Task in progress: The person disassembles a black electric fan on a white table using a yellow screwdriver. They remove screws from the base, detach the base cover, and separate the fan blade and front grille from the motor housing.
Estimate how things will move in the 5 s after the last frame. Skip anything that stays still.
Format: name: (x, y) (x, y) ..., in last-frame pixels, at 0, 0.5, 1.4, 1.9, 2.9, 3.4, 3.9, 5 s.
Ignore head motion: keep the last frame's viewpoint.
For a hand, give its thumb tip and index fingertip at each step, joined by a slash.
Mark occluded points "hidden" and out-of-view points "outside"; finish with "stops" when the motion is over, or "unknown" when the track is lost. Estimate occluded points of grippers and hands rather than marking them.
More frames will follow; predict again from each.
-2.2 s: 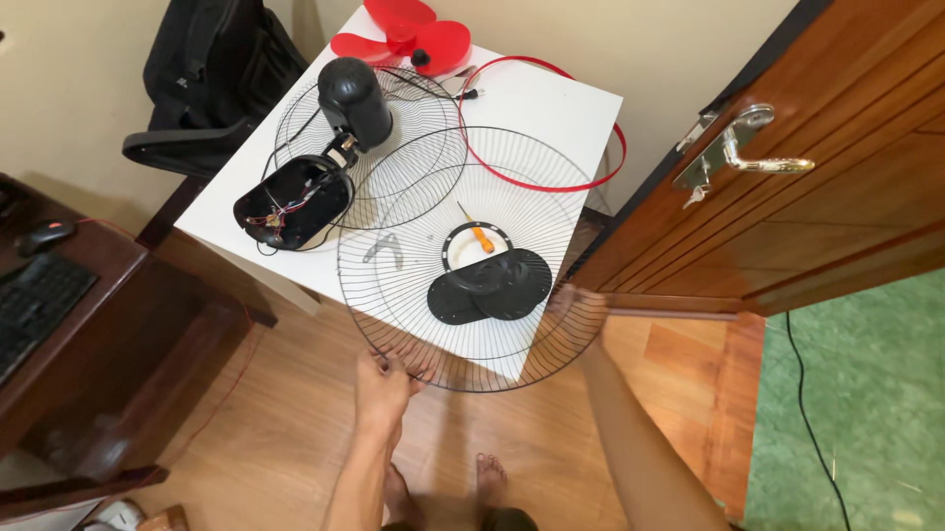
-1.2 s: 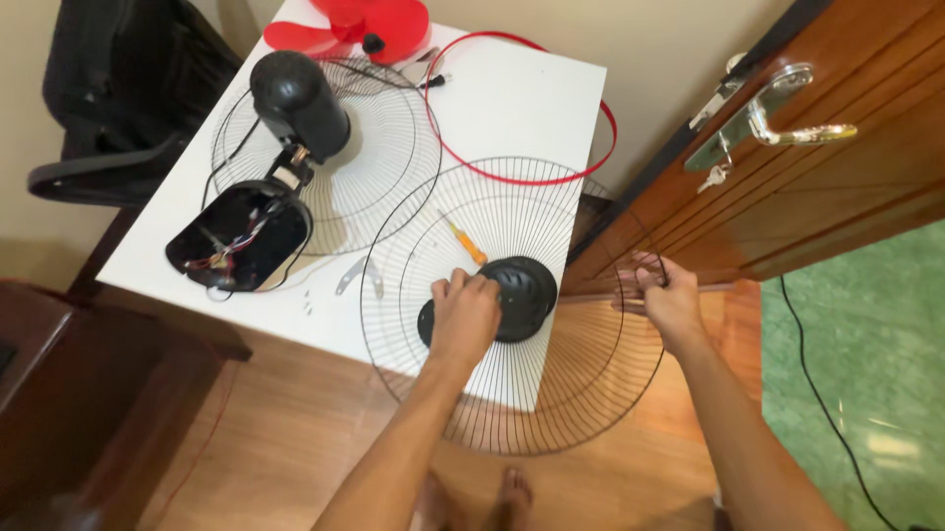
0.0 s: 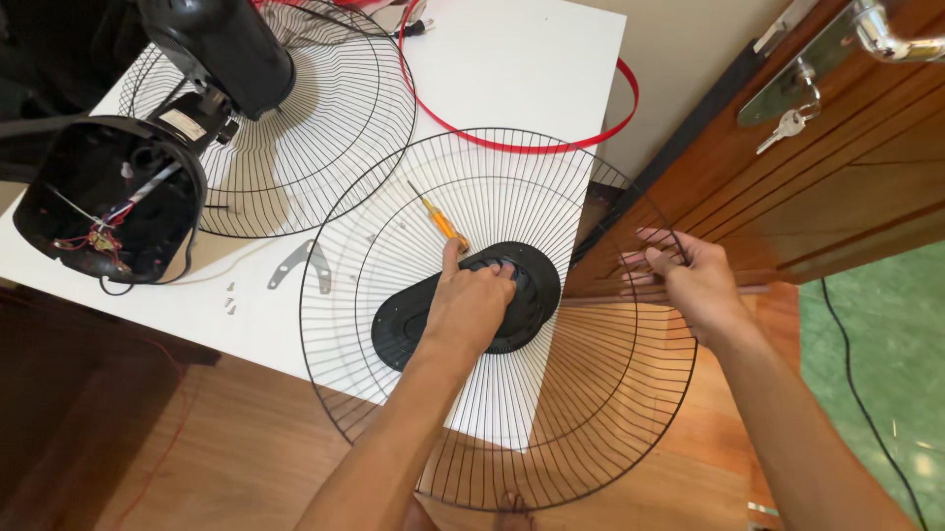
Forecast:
black wire fan grille with ring hub: (496, 307) (499, 311) (498, 312) (495, 311) (490, 323) (489, 324) (483, 324) (480, 318)
yellow-handled screwdriver: (439, 218) (439, 218) (439, 218) (439, 218) (457, 219) (456, 99) (606, 325) hidden
left hand: (497, 281)/(505, 284) (486, 292)/(499, 299) (494, 290)/(508, 289) (480, 296)/(504, 286) (478, 312)/(494, 300) (479, 312)/(493, 301) (471, 315)/(490, 304) (432, 309)/(438, 283)
right hand: (652, 251)/(639, 240) (651, 259)/(637, 247) (642, 248)/(628, 238) (639, 252)/(631, 252) (426, 193)/(441, 184) (484, 58)/(495, 63) (535, 251)/(536, 247) (492, 316)/(487, 305)

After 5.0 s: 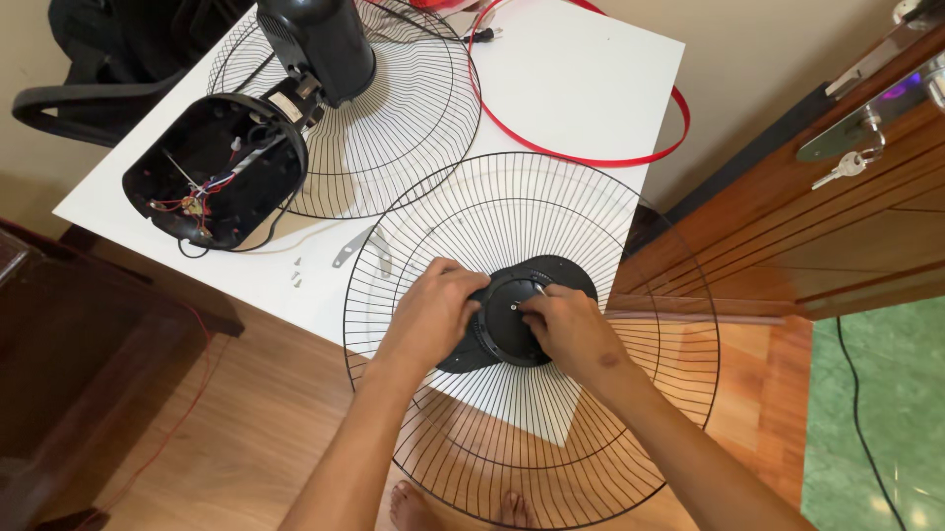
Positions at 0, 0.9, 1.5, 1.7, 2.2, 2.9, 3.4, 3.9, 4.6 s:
yellow-handled screwdriver: hidden (710, 326) (705, 348) (708, 346) (705, 354) (708, 359) (707, 360) (713, 360) hidden
left hand: (476, 305)/(484, 281) (540, 344)/(531, 308) (532, 338)/(536, 311) (535, 333)/(536, 314) (536, 335)/(531, 312) (537, 331)/(533, 323) (537, 333)/(533, 321) (537, 331)/(532, 315) (536, 329)/(532, 309)
right hand: (530, 318)/(526, 307) (710, 256)/(693, 256) (669, 270)/(679, 298) (671, 267)/(674, 285) (673, 278)/(669, 293) (672, 280)/(670, 295) (669, 283)/(672, 298) (671, 282)/(685, 313) (673, 276)/(677, 294)

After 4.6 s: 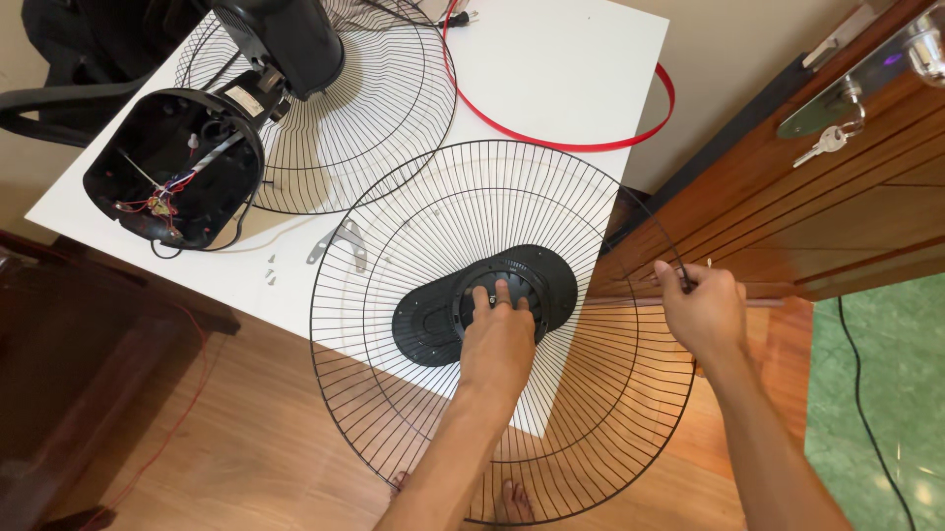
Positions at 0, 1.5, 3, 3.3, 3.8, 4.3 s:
left hand: (521, 322)/(517, 302) (510, 312)/(500, 295) (507, 320)/(495, 287) stops
right hand: (659, 264)/(664, 281) (673, 277)/(671, 310) (672, 281)/(672, 313) (670, 280)/(670, 314) (668, 283)/(670, 313) (671, 282)/(676, 320)

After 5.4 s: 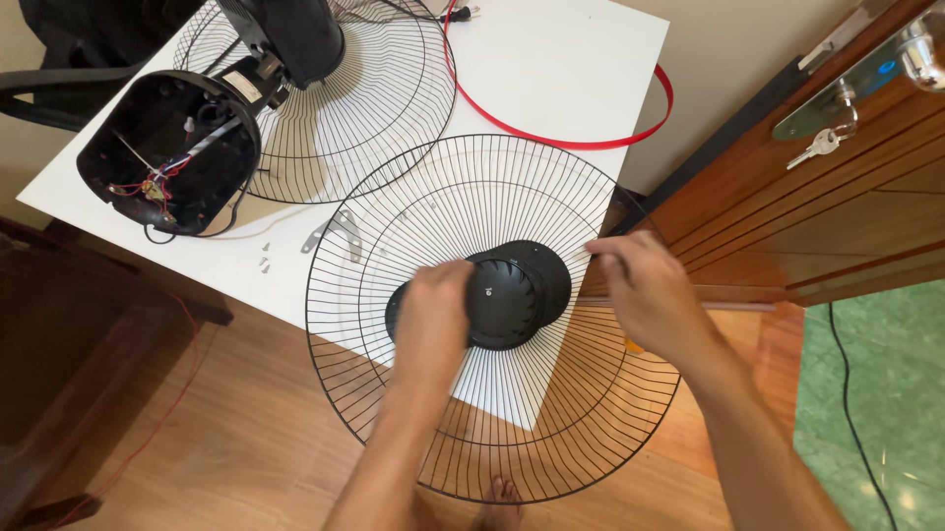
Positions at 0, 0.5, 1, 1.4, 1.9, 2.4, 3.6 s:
yellow-handled screwdriver: (632, 322) (545, 307) (539, 298) (534, 290) hidden hidden hidden
left hand: (452, 292)/(465, 262) (423, 301)/(436, 280) (450, 303)/(445, 292) (444, 295)/(445, 282) (441, 298)/(441, 289) (457, 309)/(439, 285) (459, 306)/(441, 280)
right hand: (607, 256)/(591, 246) (500, 270)/(490, 259) (489, 273)/(492, 264) (472, 267)/(463, 264) (467, 269)/(461, 266) (466, 273)/(464, 271) (467, 278)/(457, 263)

